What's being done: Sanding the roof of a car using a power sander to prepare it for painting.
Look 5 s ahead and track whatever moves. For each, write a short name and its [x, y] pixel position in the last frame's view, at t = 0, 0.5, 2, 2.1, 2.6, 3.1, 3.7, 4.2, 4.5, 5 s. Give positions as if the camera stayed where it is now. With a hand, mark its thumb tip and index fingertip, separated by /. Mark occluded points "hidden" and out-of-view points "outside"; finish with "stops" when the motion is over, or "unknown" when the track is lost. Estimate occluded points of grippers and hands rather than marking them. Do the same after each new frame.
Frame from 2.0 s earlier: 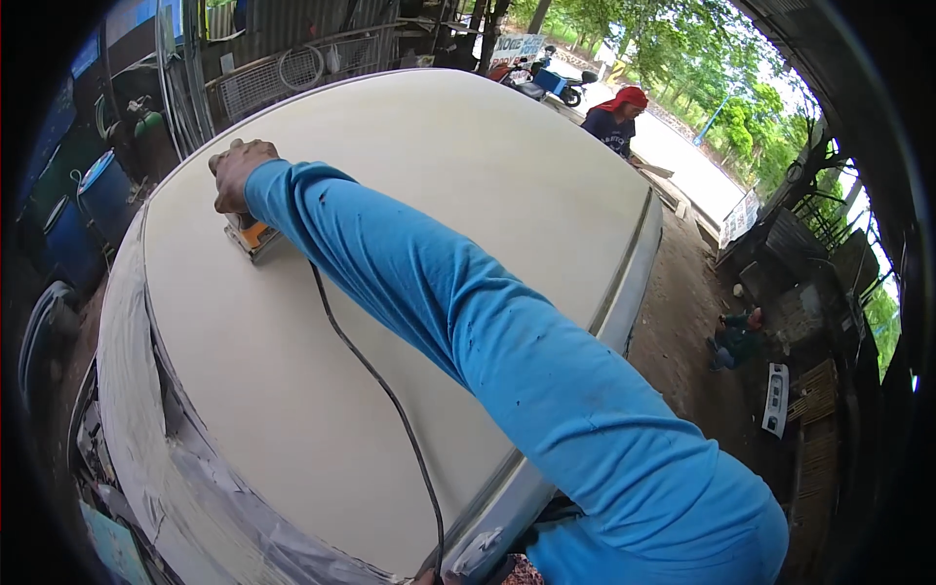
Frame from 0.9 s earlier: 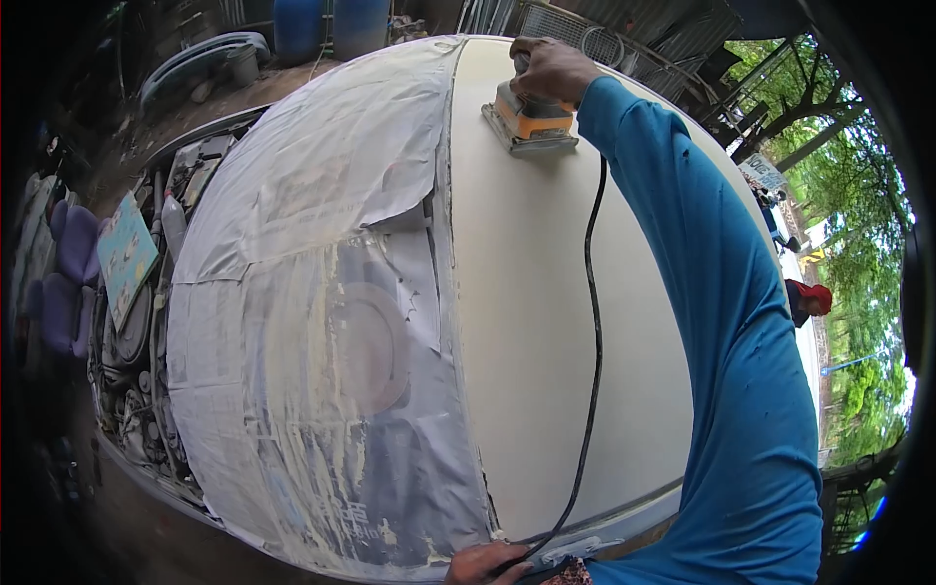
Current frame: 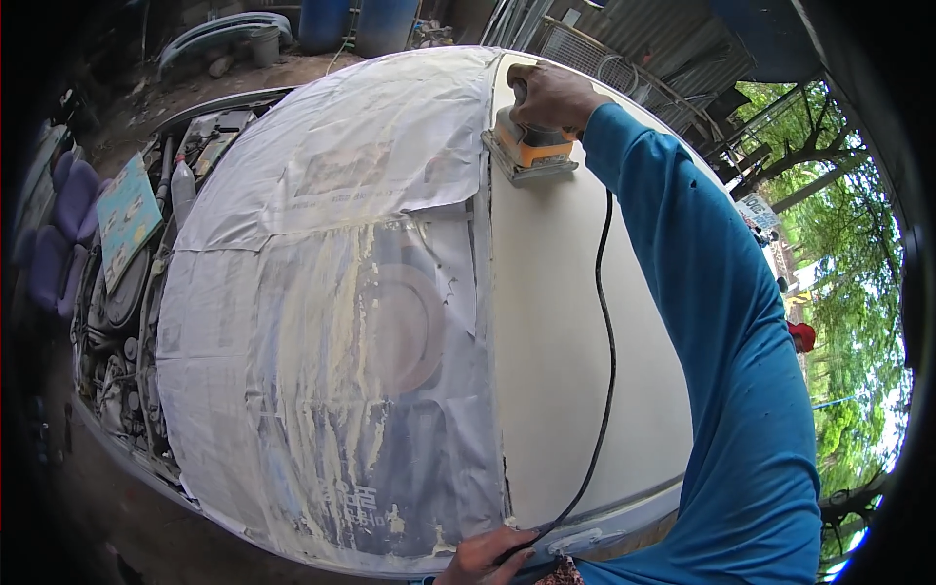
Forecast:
orange and grey power sander: [531, 145] [535, 139] [531, 152] [530, 154] [531, 174] [530, 202] [573, 223] [542, 224] [582, 219] [555, 207]
black power cord: [610, 373] [601, 371] [605, 376] [604, 377] [619, 399] [634, 410] [659, 423] [655, 425] [663, 423] [655, 412]
right hand: [513, 115]/[512, 85] [510, 105]/[531, 92] [511, 115]/[532, 94] [510, 118]/[531, 95] [509, 136]/[531, 107] [511, 163]/[529, 130] [571, 186]/[582, 155] [526, 181]/[540, 152] [582, 182]/[592, 149] [549, 168]/[559, 137]

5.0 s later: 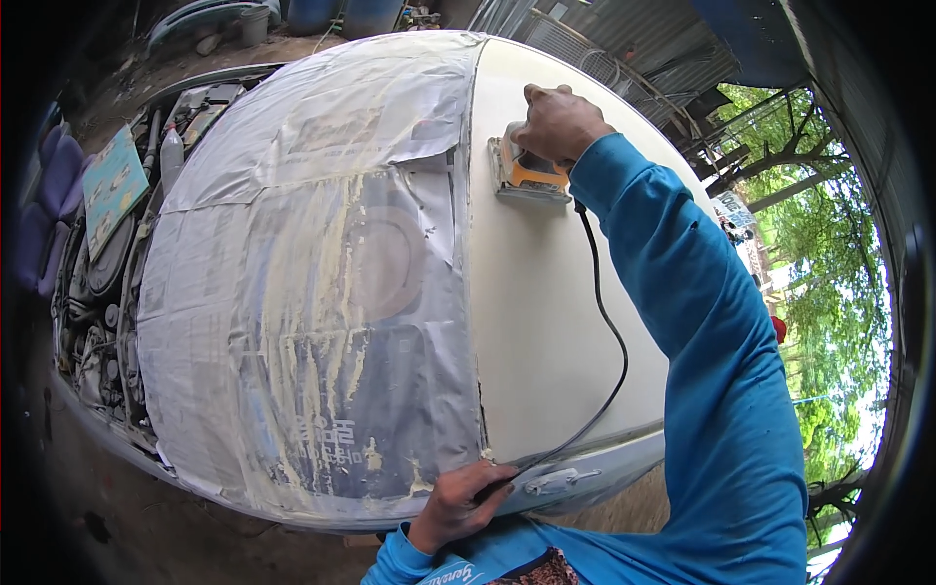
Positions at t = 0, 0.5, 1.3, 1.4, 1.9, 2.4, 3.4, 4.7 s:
orange and grey power sander: [528, 167] [519, 137] [532, 122] [536, 124] [518, 129] [525, 130] [521, 153] [519, 208]
black power cord: [624, 352] [600, 318] [588, 301] [592, 305] [597, 313] [603, 316] [621, 332] [643, 400]
right hand: [525, 130]/[535, 106] [503, 97]/[521, 77] [516, 88]/[534, 73] [522, 92]/[541, 77] [505, 99]/[515, 78] [516, 103]/[519, 80] [521, 132]/[523, 107] [520, 188]/[514, 148]

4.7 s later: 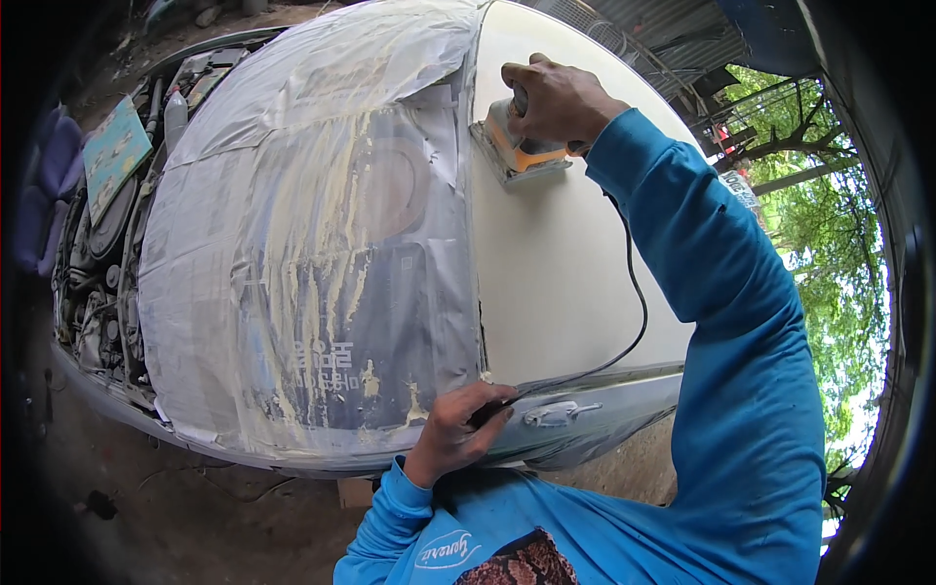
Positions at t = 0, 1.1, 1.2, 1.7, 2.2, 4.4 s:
orange and grey power sander: [519, 143] [636, 273] [649, 278] [593, 292] [541, 318] [653, 333]
black power cord: [642, 331] [600, 386] [609, 382] [583, 392] [546, 404] [593, 428]
left hand: [507, 412]/[508, 396] [504, 423]/[511, 413] [502, 427]/[509, 417] [506, 443]/[510, 430] [497, 443]/[501, 428] [498, 474]/[514, 446]
right hand: [521, 123]/[515, 90] [654, 265]/[660, 232] [665, 268]/[671, 237] [610, 274]/[616, 239] [558, 304]/[559, 259] [670, 312]/[679, 286]

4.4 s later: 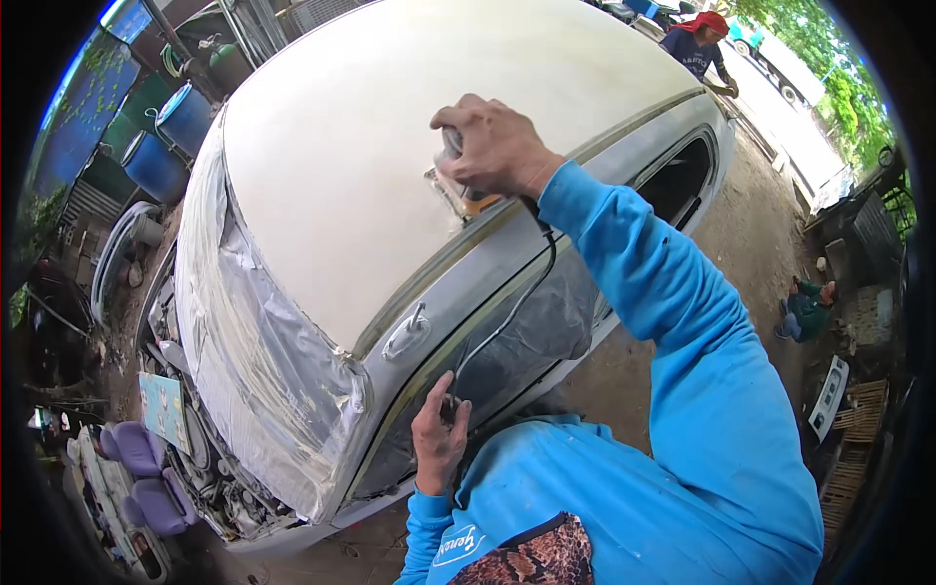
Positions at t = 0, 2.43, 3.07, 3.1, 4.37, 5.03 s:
orange and grey power sander: [461, 187] [347, 80] [302, 98] [294, 101] [338, 81] [345, 74]
black power cord: [518, 304] [396, 218] stops
left hand: [464, 404]/[448, 374] [350, 61]/[321, 40] [306, 75]/[273, 61] [301, 77]/[268, 64] [344, 61]/[311, 41] [353, 53]/[322, 33]
right hand: [445, 160]/[443, 128] [555, 107]/[554, 92] [558, 109]/[556, 94] [557, 109]/[555, 94] [558, 114]/[555, 95] [571, 116]/[567, 98]

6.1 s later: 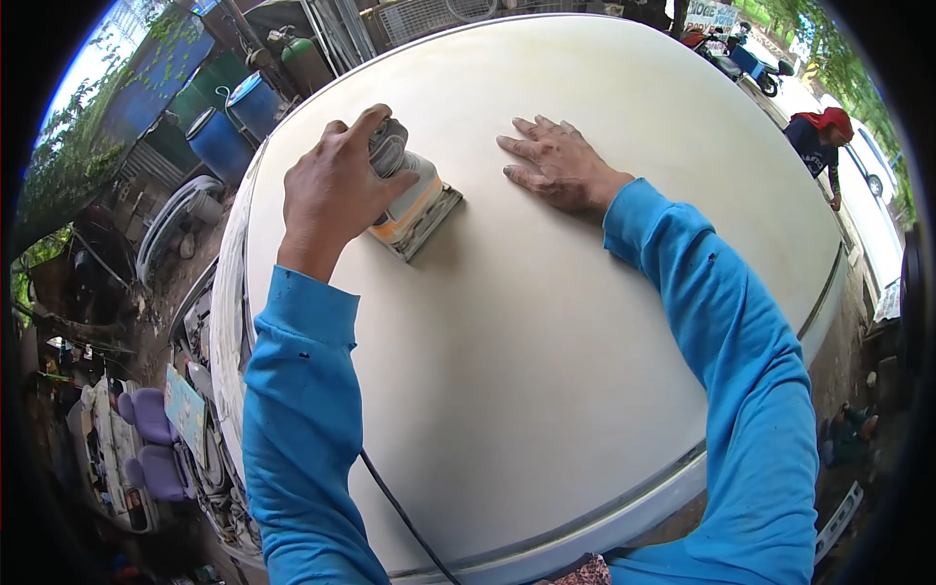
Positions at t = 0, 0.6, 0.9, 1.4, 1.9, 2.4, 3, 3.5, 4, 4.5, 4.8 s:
orange and grey power sander: [408, 196] [407, 201] [397, 201] [396, 202] [403, 207] [372, 209] [392, 216] [387, 216] [408, 215] [409, 225] [334, 252]
left hand: [403, 177]/[384, 113] [417, 177]/[381, 100] [412, 178]/[365, 104] [409, 175]/[365, 102] [417, 176]/[368, 96] [378, 185]/[337, 123] [401, 191]/[361, 116] [395, 197]/[348, 122] [399, 200]/[393, 113] [403, 212]/[411, 126] [324, 247]/[318, 164]
right hand: [509, 169]/[505, 139] [594, 384]/[595, 322] unknown

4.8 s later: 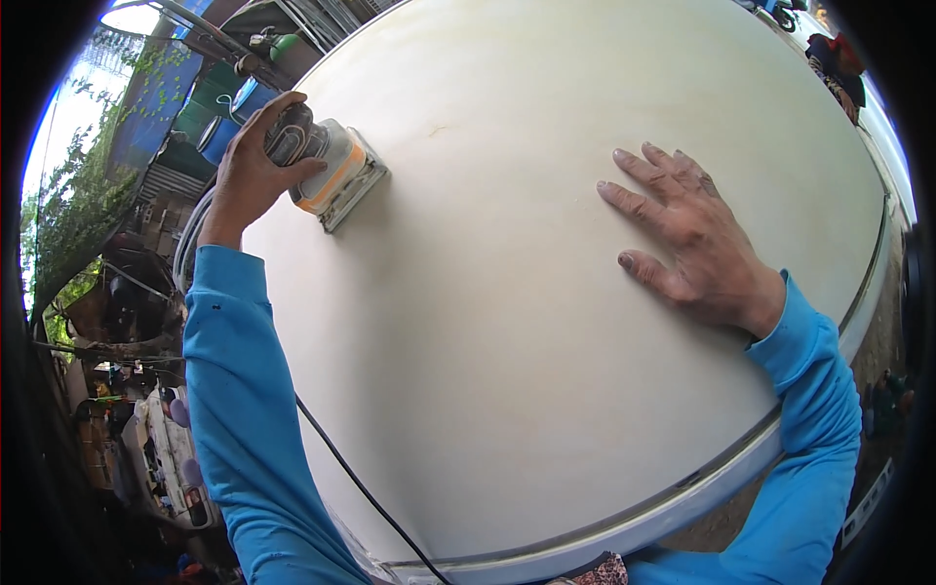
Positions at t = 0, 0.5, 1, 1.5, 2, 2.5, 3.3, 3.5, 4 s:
orange and grey power sander: [328, 165] [401, 135] [408, 150] [356, 168] [314, 145] [337, 103] [414, 51] [355, 93] [294, 190]
left hand: [318, 162]/[303, 94] [395, 133]/[398, 50] [399, 148]/[405, 66] [344, 169]/[338, 102] [303, 152]/[289, 105] [326, 106]/[315, 58] [407, 46]/outside [346, 94]/[338, 39] [281, 201]/[259, 144]
right hand: [632, 253]/[614, 185] [631, 264]/[612, 191] [624, 275]/[613, 207] [637, 239]/[621, 182] unknown

